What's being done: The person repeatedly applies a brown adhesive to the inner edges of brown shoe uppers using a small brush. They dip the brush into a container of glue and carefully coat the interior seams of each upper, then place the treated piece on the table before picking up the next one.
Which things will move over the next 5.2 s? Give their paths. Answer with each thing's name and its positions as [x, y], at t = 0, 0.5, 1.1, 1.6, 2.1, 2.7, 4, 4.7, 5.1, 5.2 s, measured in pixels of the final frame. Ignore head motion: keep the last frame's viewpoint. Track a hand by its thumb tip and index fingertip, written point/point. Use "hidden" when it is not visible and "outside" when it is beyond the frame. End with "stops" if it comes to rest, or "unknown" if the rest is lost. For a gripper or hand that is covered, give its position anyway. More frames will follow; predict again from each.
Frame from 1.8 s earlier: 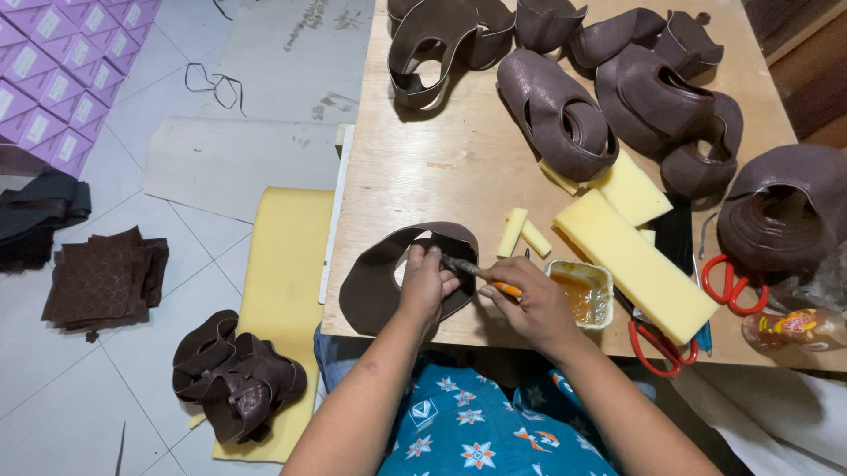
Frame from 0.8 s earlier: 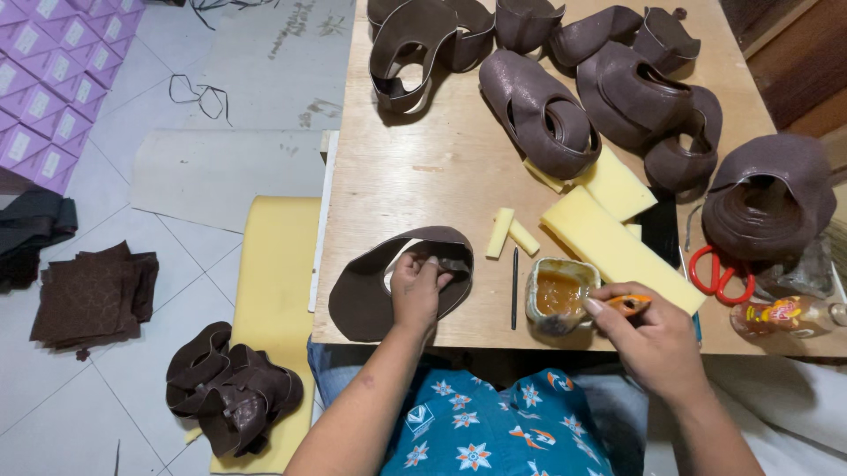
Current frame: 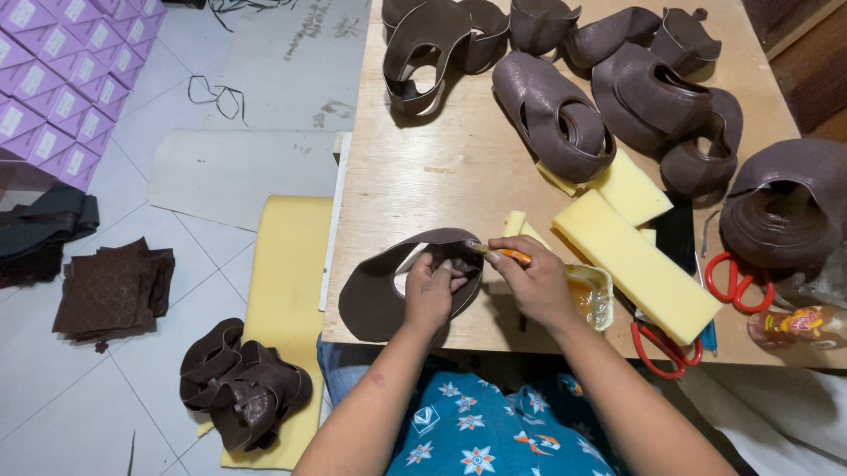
brown shoe upper: [392, 280] [391, 279] [390, 280] [393, 275] [403, 273] [418, 242] [446, 244] [449, 246] [468, 254] [472, 256]
orange-handled glue brush: [496, 251] [487, 262] [481, 255] [510, 270] [502, 269] [494, 268] [609, 291] [630, 301] [499, 302] [481, 300]
left hand: [451, 256]/[456, 248] [450, 270]/[455, 245] [458, 258]/[459, 248] [453, 263]/[454, 257] [447, 288]/[444, 275] [462, 296]/[451, 293] [412, 268]/[414, 277] [423, 274]/[420, 272] [437, 280]/[439, 283] [438, 282]/[440, 284]
right hand: [494, 255]/[491, 244] [514, 243]/[500, 246] [475, 258]/[471, 245] [563, 242]/[547, 256] [468, 279]/[485, 269] [476, 279]/[483, 282] [614, 275]/[607, 278] [632, 310]/[620, 297] [496, 316]/[493, 300] [477, 314]/[475, 297]

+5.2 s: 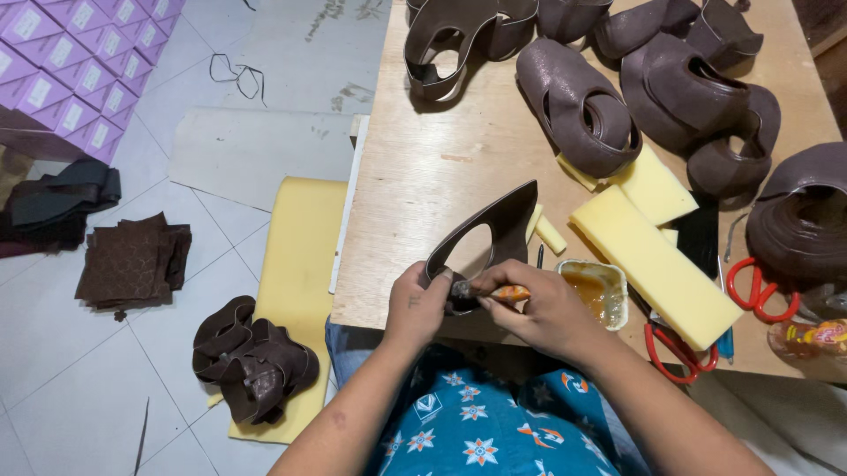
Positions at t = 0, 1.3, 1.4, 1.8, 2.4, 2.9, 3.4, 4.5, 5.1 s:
brown shoe upper: [484, 247] [459, 240] [463, 242] [471, 247] [448, 239] [453, 245] [471, 255] [460, 264] [453, 272]
orange-handled glue brush: [491, 292] [505, 268] [498, 284] [476, 291] [608, 270] [646, 294] [469, 320] [455, 288] [508, 265]
left hand: [448, 272]/[450, 274] [416, 268]/[438, 266] [411, 267]/[438, 266] [411, 270]/[438, 266] [386, 267]/[400, 243] [377, 272]/[401, 249] [394, 276]/[419, 254] [400, 279]/[414, 256] [397, 283]/[408, 260]
right hand: [486, 306]/[485, 288] [516, 293]/[509, 283] [498, 300]/[492, 290] [476, 305]/[470, 292] [592, 276]/[606, 262] [630, 303]/[644, 290] [470, 341]/[457, 320] [460, 314]/[452, 299] [507, 288]/[501, 274]

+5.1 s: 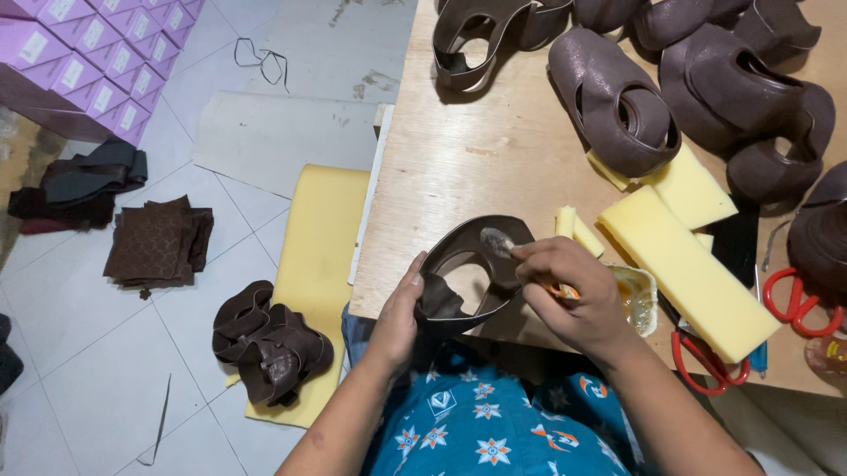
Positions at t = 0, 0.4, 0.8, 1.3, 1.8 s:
brown shoe upper: [472, 268] [493, 256] [443, 228] [458, 226] [477, 230]
orange-handled glue brush: [532, 264] [490, 314] [573, 258] [587, 290] [625, 304]
left hand: [416, 277]/[427, 254] [440, 291]/[441, 252] [421, 281]/[399, 247] [439, 286]/[424, 258] [438, 265]/[430, 247]
right hand: [530, 288]/[524, 274] [489, 332]/[483, 315] [567, 276]/[567, 262] [578, 302]/[583, 280] [615, 306]/[627, 290]

